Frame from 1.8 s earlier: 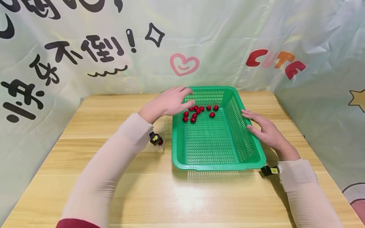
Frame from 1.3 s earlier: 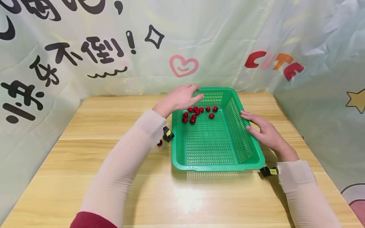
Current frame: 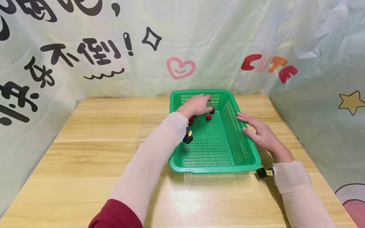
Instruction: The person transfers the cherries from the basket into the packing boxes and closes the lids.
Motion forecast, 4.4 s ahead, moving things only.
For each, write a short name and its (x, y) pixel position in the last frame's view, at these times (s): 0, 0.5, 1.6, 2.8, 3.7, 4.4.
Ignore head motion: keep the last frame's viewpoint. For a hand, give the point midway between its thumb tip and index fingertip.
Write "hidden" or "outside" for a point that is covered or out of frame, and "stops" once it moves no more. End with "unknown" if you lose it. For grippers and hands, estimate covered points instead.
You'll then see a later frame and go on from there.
red cherry: (208, 118) (208, 118) (208, 119) (210, 116) (212, 100) (197, 99)
left hand: (215, 104) (218, 110) (213, 120) (214, 118) (218, 102) (202, 101)

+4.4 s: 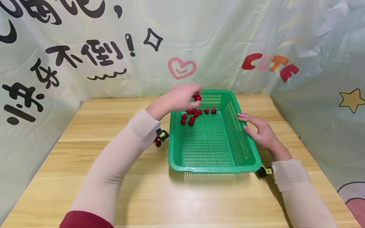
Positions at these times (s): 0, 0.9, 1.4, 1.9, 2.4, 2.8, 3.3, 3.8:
red cherry: (197, 98) (170, 106) (159, 111) (151, 117) (150, 129) (150, 136) (151, 141) (154, 147)
left hand: (202, 100) (174, 108) (162, 113) (153, 120) (153, 132) (153, 139) (155, 144) (159, 150)

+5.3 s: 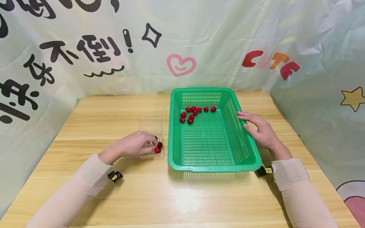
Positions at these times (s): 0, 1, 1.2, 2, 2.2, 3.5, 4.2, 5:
left hand: (158, 148) (161, 129) (164, 124) (185, 104) (189, 100) (203, 99) (201, 106) (199, 115)

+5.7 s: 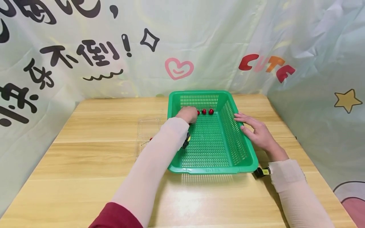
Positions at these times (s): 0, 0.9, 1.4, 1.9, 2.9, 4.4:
red cherry: hidden hidden hidden (179, 93) (135, 109) (141, 133)
left hand: (196, 119) (197, 118) (196, 109) (182, 95) (140, 110) (145, 136)

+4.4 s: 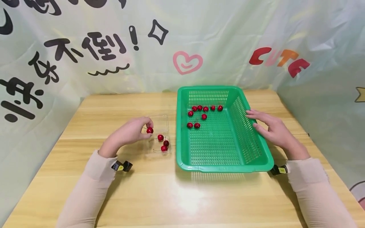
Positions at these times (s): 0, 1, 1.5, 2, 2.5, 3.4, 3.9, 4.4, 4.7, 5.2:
red cherry: (150, 130) (155, 145) (157, 150) (154, 155) stops
left hand: (154, 133) (159, 147) (160, 154) (161, 151) (164, 141) (189, 109) (202, 98) (211, 95) (212, 96) (215, 104)

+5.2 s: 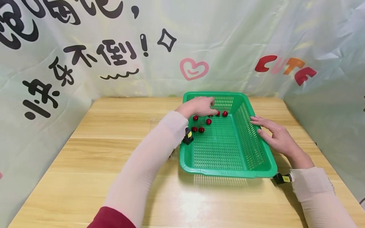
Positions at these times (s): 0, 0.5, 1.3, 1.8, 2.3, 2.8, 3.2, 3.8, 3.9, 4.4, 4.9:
red cherry: (209, 122) (209, 122) hidden hidden hidden (214, 110) (201, 114) (178, 120) (175, 122) (165, 131) (160, 139)
left hand: (220, 108) (219, 114) (212, 128) (210, 128) (220, 120) (218, 112) (206, 115) (183, 122) (179, 125) (169, 134) (165, 142)

